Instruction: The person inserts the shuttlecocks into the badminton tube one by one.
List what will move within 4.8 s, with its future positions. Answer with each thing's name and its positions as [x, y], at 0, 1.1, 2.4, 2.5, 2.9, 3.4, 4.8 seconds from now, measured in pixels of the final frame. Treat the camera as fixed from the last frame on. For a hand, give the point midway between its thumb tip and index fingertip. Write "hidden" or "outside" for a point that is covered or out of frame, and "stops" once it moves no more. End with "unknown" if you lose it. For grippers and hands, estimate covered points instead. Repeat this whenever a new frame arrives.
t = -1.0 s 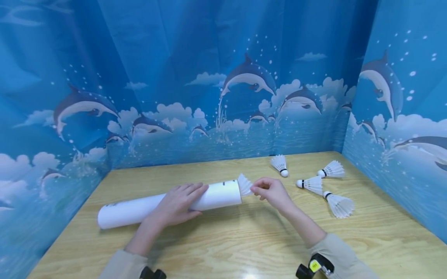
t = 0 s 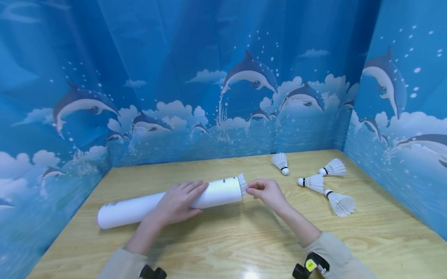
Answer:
right hand: [246, 190] [241, 191] [239, 194] [239, 194] [241, 194] [253, 194] [331, 192]

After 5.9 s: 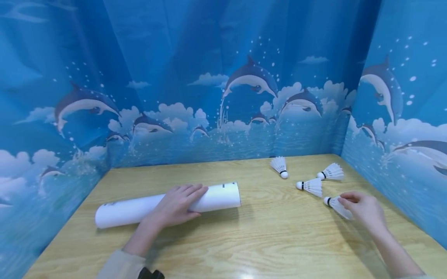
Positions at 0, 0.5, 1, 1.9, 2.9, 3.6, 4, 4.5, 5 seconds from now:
white shuttlecock: [338, 206] [325, 197] [304, 192] [263, 191] [248, 193] [248, 194] [248, 194] [247, 195] hidden
right hand: [340, 198] [332, 194] [312, 189] [268, 188] [247, 190] [251, 190] [250, 191] [247, 192] [243, 194]

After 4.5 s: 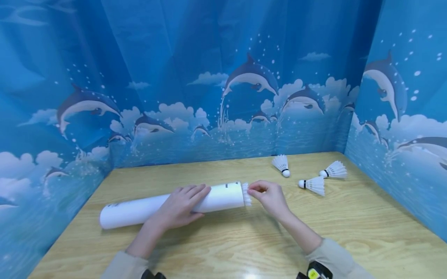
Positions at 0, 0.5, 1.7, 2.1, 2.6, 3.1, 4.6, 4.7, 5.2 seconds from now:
white shuttlecock: [313, 185] [313, 185] [313, 185] [313, 185] [313, 185] [313, 185] [307, 185] [303, 185] [282, 185]
right hand: [247, 191] [243, 193] [248, 192] [262, 189] [294, 184] [320, 182] [316, 184] [311, 183] [291, 183]

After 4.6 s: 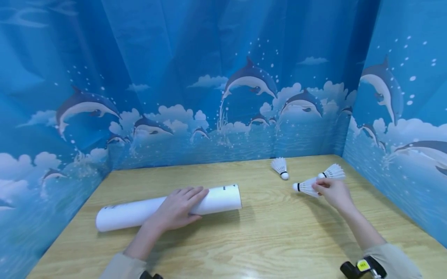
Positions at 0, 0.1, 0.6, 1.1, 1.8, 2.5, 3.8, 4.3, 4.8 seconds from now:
white shuttlecock: [306, 188] [302, 187] [281, 186] [261, 190] [247, 195] [245, 194] hidden hidden hidden
right hand: [314, 186] [310, 185] [289, 185] [270, 188] [250, 195] [247, 195] [243, 196] [242, 197] [242, 200]

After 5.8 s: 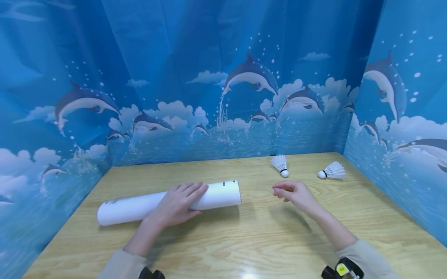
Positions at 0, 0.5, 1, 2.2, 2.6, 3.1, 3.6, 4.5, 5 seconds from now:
white shuttlecock: [332, 171] [332, 171] [332, 171] [328, 173] [326, 175] [314, 174] [298, 177] [266, 184] [250, 189]
right hand: [273, 189] [307, 181] [332, 175] [339, 172] [336, 173] [323, 171] [309, 174] [277, 183] [260, 190]

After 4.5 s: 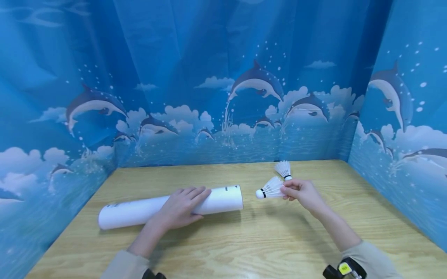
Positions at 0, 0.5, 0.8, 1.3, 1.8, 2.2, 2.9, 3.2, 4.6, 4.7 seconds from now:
white shuttlecock: [271, 189] [256, 193] [252, 193] [250, 192] [249, 192] hidden hidden hidden hidden hidden
right hand: [281, 188] [265, 195] [257, 196] [253, 192] [250, 192] [246, 195] [246, 200] [246, 200] [290, 165] [290, 164]

